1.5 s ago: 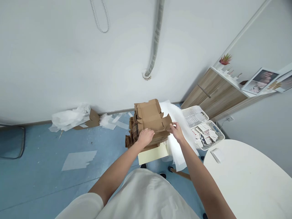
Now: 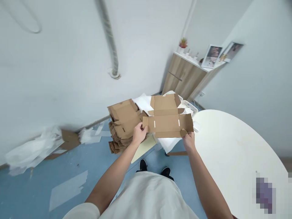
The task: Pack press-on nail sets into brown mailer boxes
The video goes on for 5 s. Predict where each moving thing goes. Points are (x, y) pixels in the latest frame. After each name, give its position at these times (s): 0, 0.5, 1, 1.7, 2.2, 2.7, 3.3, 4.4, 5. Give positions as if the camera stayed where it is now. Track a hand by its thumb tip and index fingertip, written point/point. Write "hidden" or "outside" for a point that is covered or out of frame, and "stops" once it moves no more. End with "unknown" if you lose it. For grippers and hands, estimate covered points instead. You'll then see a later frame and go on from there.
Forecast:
brown cardboard mailer box: (167, 117) (221, 150) (231, 166) (228, 162) (224, 162) (225, 162) (225, 161) (224, 161) (222, 161)
left hand: (147, 127)/(147, 124) (197, 145)/(198, 141) (211, 155)/(212, 152) (215, 168)/(217, 158) (210, 169)/(215, 163) (212, 167)/(223, 158) (212, 168)/(223, 160) (215, 162)/(211, 157) (210, 156)/(206, 156)

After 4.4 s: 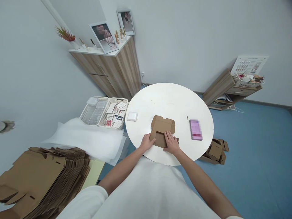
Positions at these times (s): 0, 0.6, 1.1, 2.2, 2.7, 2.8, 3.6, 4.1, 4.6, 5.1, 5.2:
brown cardboard mailer box: (162, 131) (161, 133) (161, 133) (161, 131) (161, 132) (161, 132) (163, 133) (164, 133) (168, 130) stops
left hand: (154, 139)/(153, 135) (151, 136)/(149, 138) (150, 136)/(149, 138) (155, 145)/(152, 129) (154, 150)/(154, 131) (154, 150)/(154, 131) (158, 148)/(155, 132) (154, 143)/(154, 138) (156, 140)/(159, 135) (158, 141)/(157, 136) (158, 141)/(156, 135)
right hand: (165, 150)/(164, 133) (164, 153)/(163, 134) (162, 154)/(160, 141) (165, 149)/(163, 134) (174, 142)/(178, 133) (177, 142)/(181, 136) (172, 141)/(173, 141) (173, 142)/(174, 141) (178, 141)/(176, 139) (179, 141)/(180, 138) (180, 140)/(182, 137)

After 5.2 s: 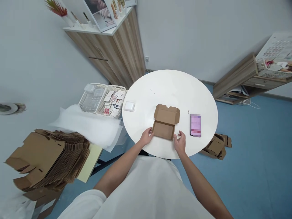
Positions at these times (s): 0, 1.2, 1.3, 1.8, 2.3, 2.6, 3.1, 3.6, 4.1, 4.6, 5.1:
white foam-wrapped packet: (129, 106) (128, 106) (131, 108) (160, 124) (164, 130) (164, 130) (164, 130) (167, 131) stops
left hand: (154, 133)/(152, 128) (128, 110)/(129, 109) (132, 113)/(132, 111) (157, 129)/(157, 124) (161, 135)/(160, 130) (161, 136)/(161, 133) (161, 136)/(161, 131) (152, 117)/(155, 118) (152, 116)/(159, 117) (151, 116)/(158, 120) (149, 114)/(156, 115)
right hand: (176, 135)/(179, 132) (133, 112)/(136, 109) (137, 114)/(140, 112) (165, 131)/(168, 128) (167, 136)/(167, 131) (167, 136)/(166, 132) (170, 133)/(169, 130) (181, 122)/(177, 122) (182, 121)/(178, 117) (186, 121)/(177, 122) (187, 120)/(178, 118)

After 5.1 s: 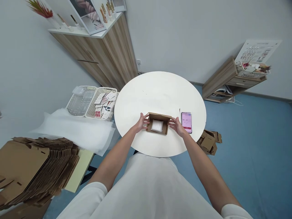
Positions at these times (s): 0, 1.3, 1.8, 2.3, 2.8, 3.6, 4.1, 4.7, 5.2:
brown cardboard mailer box: (159, 123) (157, 127) (155, 128) (151, 128) stops
left hand: (141, 114)/(149, 115) (147, 130)/(145, 125) (147, 137)/(148, 125) (143, 127)/(145, 122) (144, 124)/(146, 120) (143, 124)/(147, 119) (144, 124)/(147, 119) (143, 119)/(146, 121) (142, 124)/(144, 120)
right hand: (177, 117)/(169, 117) (166, 133)/(168, 129) (160, 140)/(165, 129) (160, 129)/(162, 126) (162, 126)/(161, 127) (162, 127)/(162, 124) stops

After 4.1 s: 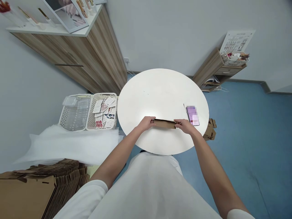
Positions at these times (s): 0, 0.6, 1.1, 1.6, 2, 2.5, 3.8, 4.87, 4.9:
brown cardboard mailer box: (164, 124) (163, 125) (162, 125) (164, 126) (167, 129) (167, 131) (212, 133) stops
left hand: (156, 125)/(157, 120) (155, 121)/(156, 121) (153, 126)/(153, 121) (156, 131)/(155, 127) (158, 133)/(156, 127) (169, 131)/(167, 126) (216, 136)/(211, 131) (121, 149)/(119, 145) (120, 148)/(118, 145)
right hand: (176, 126)/(174, 121) (175, 126)/(173, 121) (174, 126)/(173, 123) (174, 131)/(175, 130) (174, 134)/(176, 128) (186, 134)/(187, 130) (223, 139)/(219, 136) (131, 140)/(130, 138) (130, 139)/(130, 137)

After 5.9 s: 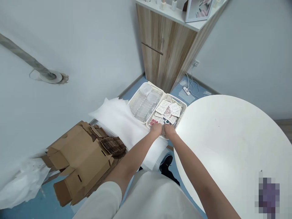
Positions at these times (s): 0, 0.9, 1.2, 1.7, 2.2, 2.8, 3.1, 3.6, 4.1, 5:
white card of press-on nails: hidden (163, 124) (171, 129) (219, 184) (246, 208) (254, 209) (250, 206) (244, 202) (248, 206) (223, 183)
left hand: (160, 131)/(160, 128) (159, 125)/(158, 122) (166, 129)/(166, 127) (213, 191)/(216, 169) (242, 209)/(234, 203) outside/(249, 208) (252, 210)/(248, 208) (244, 201)/(241, 197) (240, 214)/(249, 194) (214, 186)/(223, 173)
right hand: (167, 131)/(164, 128) (167, 125)/(169, 125) (175, 132)/(176, 132) (228, 185)/(221, 177) outside/(253, 208) outside/(252, 216) (249, 218)/(246, 208) (245, 213)/(252, 199) (248, 218)/(255, 202) (228, 195)/(230, 180)

